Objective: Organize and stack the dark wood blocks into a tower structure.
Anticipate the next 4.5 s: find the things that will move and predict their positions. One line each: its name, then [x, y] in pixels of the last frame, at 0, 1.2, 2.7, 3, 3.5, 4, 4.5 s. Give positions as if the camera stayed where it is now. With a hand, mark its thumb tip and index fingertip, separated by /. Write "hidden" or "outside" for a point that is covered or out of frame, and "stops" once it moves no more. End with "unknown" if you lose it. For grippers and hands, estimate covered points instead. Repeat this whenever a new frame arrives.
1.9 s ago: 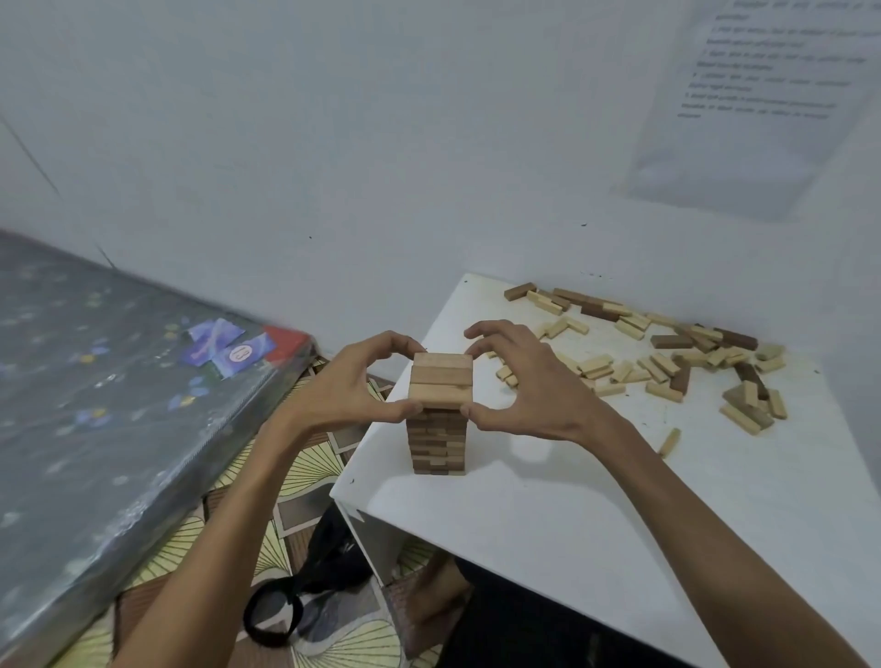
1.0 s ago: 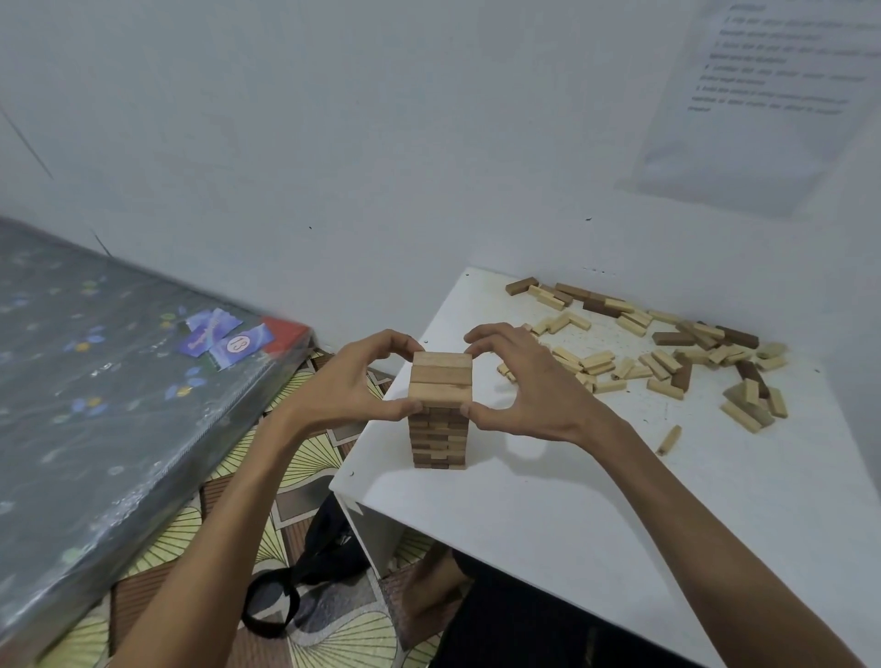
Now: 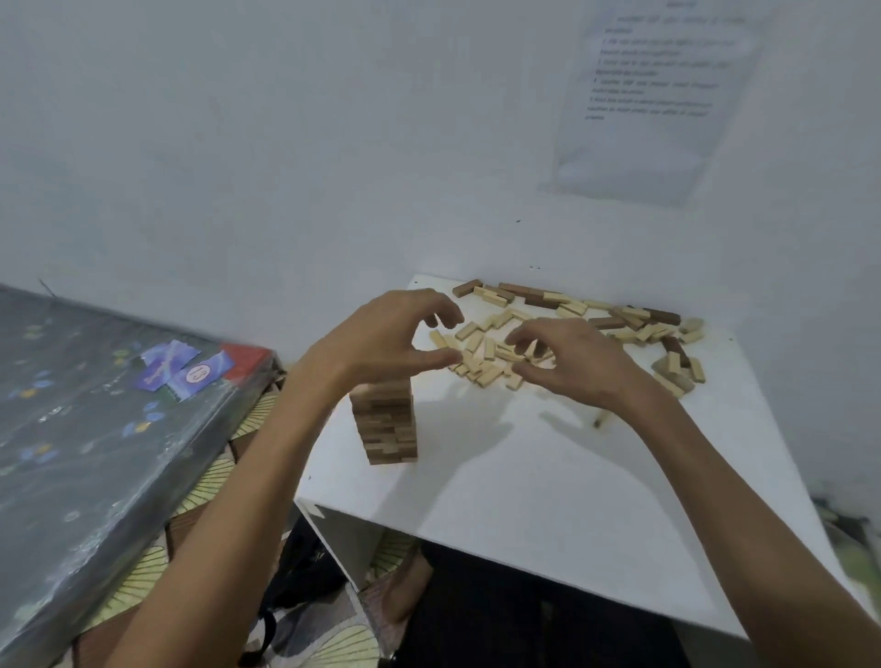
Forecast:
medium brown wooden block: hidden hidden [552, 476] [559, 481] [565, 479] [564, 497] [567, 498]
dark brown wooden block: hidden hidden [584, 483] [587, 483] [583, 481] [585, 503] [587, 503]
tan wooden block: hidden hidden [598, 465] [610, 479] [599, 481] [604, 507] [605, 509]
left hand: [460, 354]/[459, 324] [608, 318]/[597, 323] [571, 490]/[554, 450] [582, 515]/[563, 441] [587, 516]/[576, 446] [584, 540]/[583, 458] [580, 533]/[576, 477]
right hand: [515, 364]/[509, 345] [673, 336]/[693, 342] [595, 464]/[601, 479] [608, 471]/[619, 466] [602, 510]/[590, 451] [594, 540]/[593, 475] [589, 536]/[592, 479]

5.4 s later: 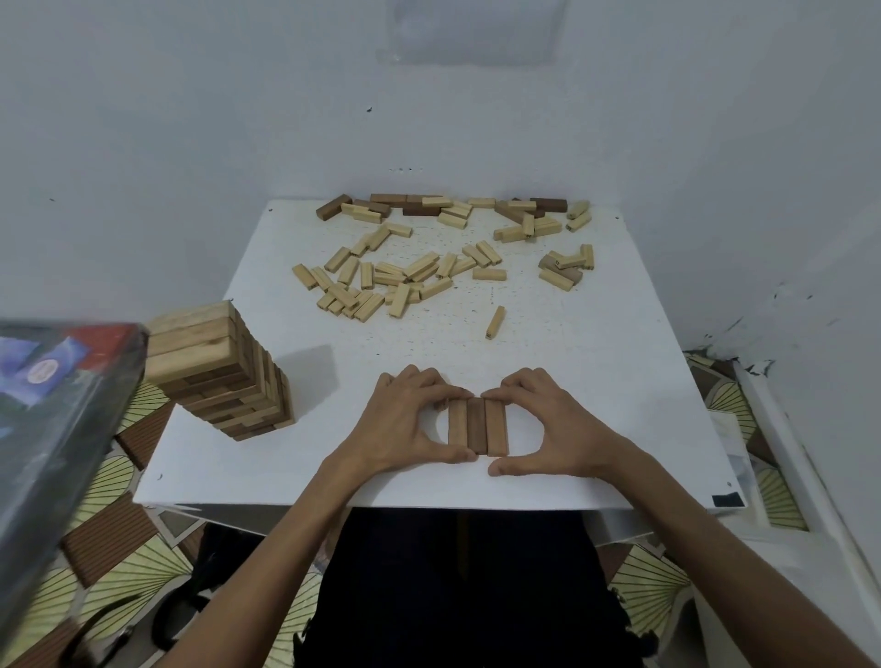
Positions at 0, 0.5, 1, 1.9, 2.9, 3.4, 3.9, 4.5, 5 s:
medium brown wooden block: [457, 424] [458, 423] [443, 404] [164, 317] [142, 331] [148, 335] stops
dark brown wooden block: [476, 426] [476, 424] [465, 406] [196, 312] [170, 325] [177, 328] stops
tan wooden block: [497, 427] [496, 424] [486, 405] [233, 303] [203, 318] [210, 321] stops
left hand: [480, 455]/[473, 396] [477, 456]/[471, 392] [464, 441]/[458, 375] [185, 354]/[193, 274] [160, 359]/[165, 294] [163, 363]/[172, 302] [161, 365]/[173, 304] [166, 369]/[175, 290] [244, 306]/[240, 256]
right hand: [492, 465]/[485, 395] [487, 456]/[484, 396] [477, 441]/[473, 373] [223, 353]/[214, 275] [196, 355]/[185, 296] [205, 358]/[191, 299] [198, 359]/[190, 298] [194, 367]/[184, 282] [291, 310]/[292, 269]

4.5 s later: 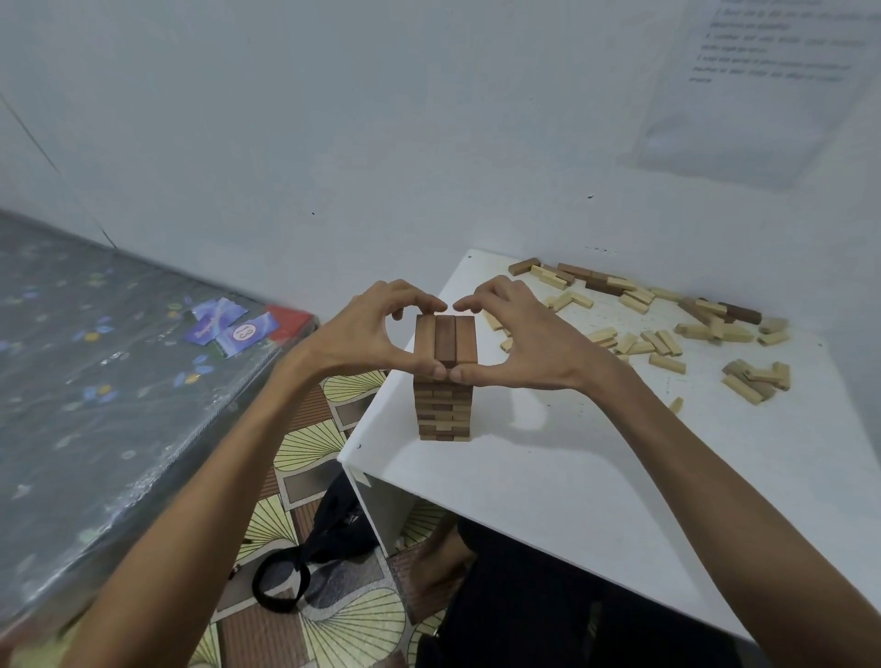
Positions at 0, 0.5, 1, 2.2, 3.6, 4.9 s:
light brown wooden block: hidden hidden hidden hidden [678, 317] [635, 478]
greyish wooden block: hidden hidden hidden [741, 378] [754, 317] [696, 488]
left hand: [443, 367]/[446, 309] [520, 338]/[513, 298] [659, 367]/[653, 348] [719, 369]/[706, 347] [676, 320]/[659, 318] [655, 515]/[635, 438]
right hand: [454, 371]/[455, 304] [542, 349]/[542, 316] [746, 375]/[736, 372] [725, 371]/[761, 370] [757, 321]/[765, 324] [706, 499]/[710, 458]

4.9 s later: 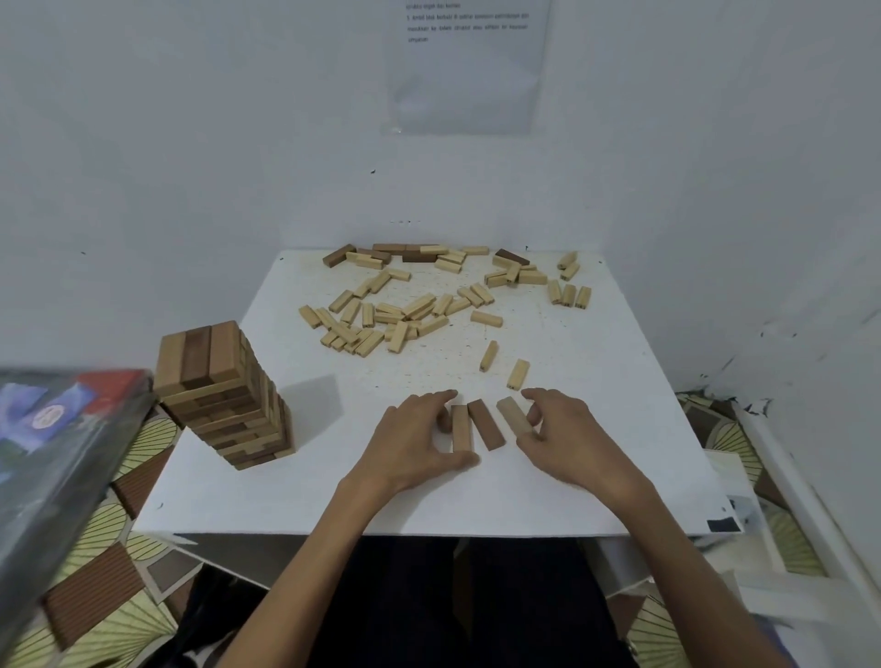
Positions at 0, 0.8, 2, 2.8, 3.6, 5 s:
light brown wooden block: [461, 428] [468, 425] [480, 417] [481, 368] [345, 274] [191, 325]
reddish brown wooden block: [486, 424] [485, 425] [479, 433] [482, 384] [343, 292] [186, 341]
greyish wooden block: [515, 417] [502, 430] [481, 451] [484, 400] [345, 313] [189, 360]
left hand: [480, 457]/[457, 391] [517, 458]/[468, 389] [470, 461]/[465, 411] [465, 416]/[462, 366] [317, 326]/[321, 271] [155, 378]/[165, 327]
right hand: [521, 425]/[522, 386] [517, 431]/[496, 394] [492, 463]/[489, 409] [503, 415]/[498, 359] [376, 324]/[369, 268] [209, 368]/[211, 312]

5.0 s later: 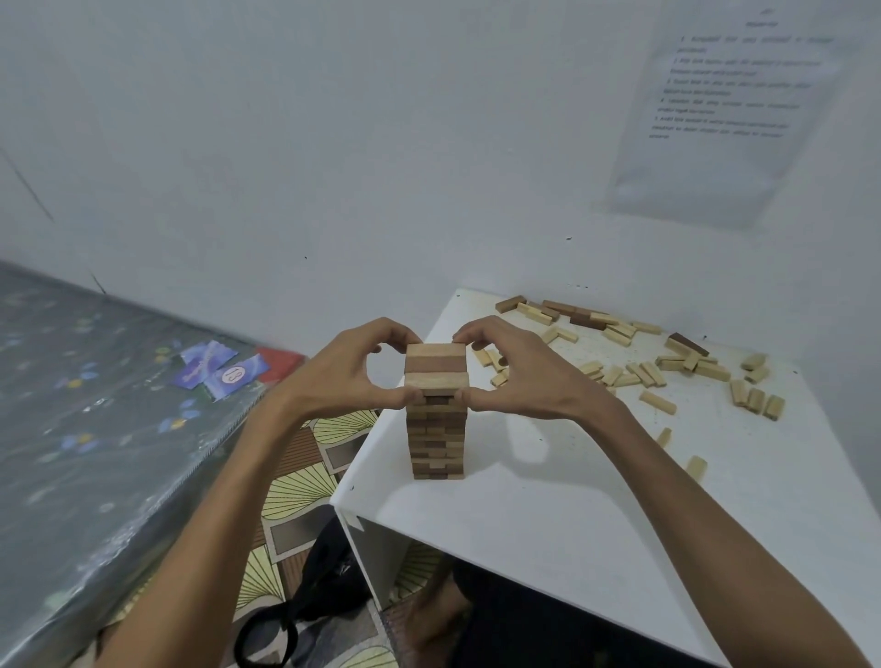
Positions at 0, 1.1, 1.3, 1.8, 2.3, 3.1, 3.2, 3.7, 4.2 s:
pair of brown wooden blocks: hidden hidden hidden hidden hidden [564, 316] [569, 314] [597, 339] [598, 463]
dark brown wooden block: [602, 324] [602, 324] [602, 324] [602, 324] [585, 320] [591, 330] [597, 325] [634, 354] [632, 481]
left hand: [416, 390]/[419, 348] [497, 341]/[494, 317] [570, 340]/[564, 331] [573, 340]/[565, 324] [553, 309]/[555, 306] [560, 319]/[550, 310] [565, 315]/[552, 307] [598, 350]/[580, 352] [602, 459]/[578, 484]
right hand: [457, 393]/[456, 344] [543, 361]/[535, 341] [598, 357]/[589, 345] [613, 335]/[618, 340] [599, 333]/[597, 320] [598, 332]/[598, 326] [601, 326]/[602, 324] [631, 356]/[639, 358] [620, 477]/[625, 459]

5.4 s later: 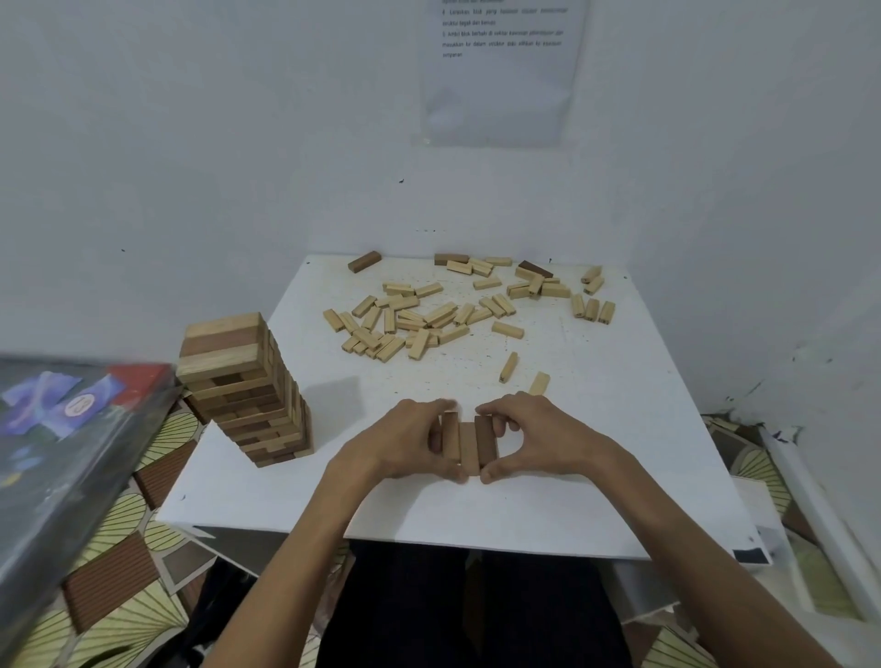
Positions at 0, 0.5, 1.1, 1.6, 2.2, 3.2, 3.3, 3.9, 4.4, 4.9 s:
pair of brown wooden blocks: [460, 443] [462, 449] [462, 448] [461, 437] [355, 361] [184, 317] [186, 320] [193, 330] stops
dark brown wooden block: [486, 442] [488, 447] [489, 448] [492, 434] [397, 356] [229, 311] [231, 313] [236, 323] stops
left hand: [469, 480]/[457, 401] [473, 472]/[463, 421] [478, 478]/[470, 423] [477, 470]/[468, 406] [375, 404]/[369, 331] [194, 343]/[206, 298] [194, 345]/[208, 299] [197, 354]/[212, 311] [197, 358]/[212, 312] [170, 334]/[199, 275]
right hand: [480, 475]/[474, 409] [487, 479]/[475, 418] [480, 478]/[477, 421] [480, 472]/[476, 411] [389, 400]/[382, 329] [218, 346]/[218, 294] [219, 347]/[218, 297] [221, 357]/[225, 304] [219, 360]/[223, 306] [237, 364]/[238, 289]

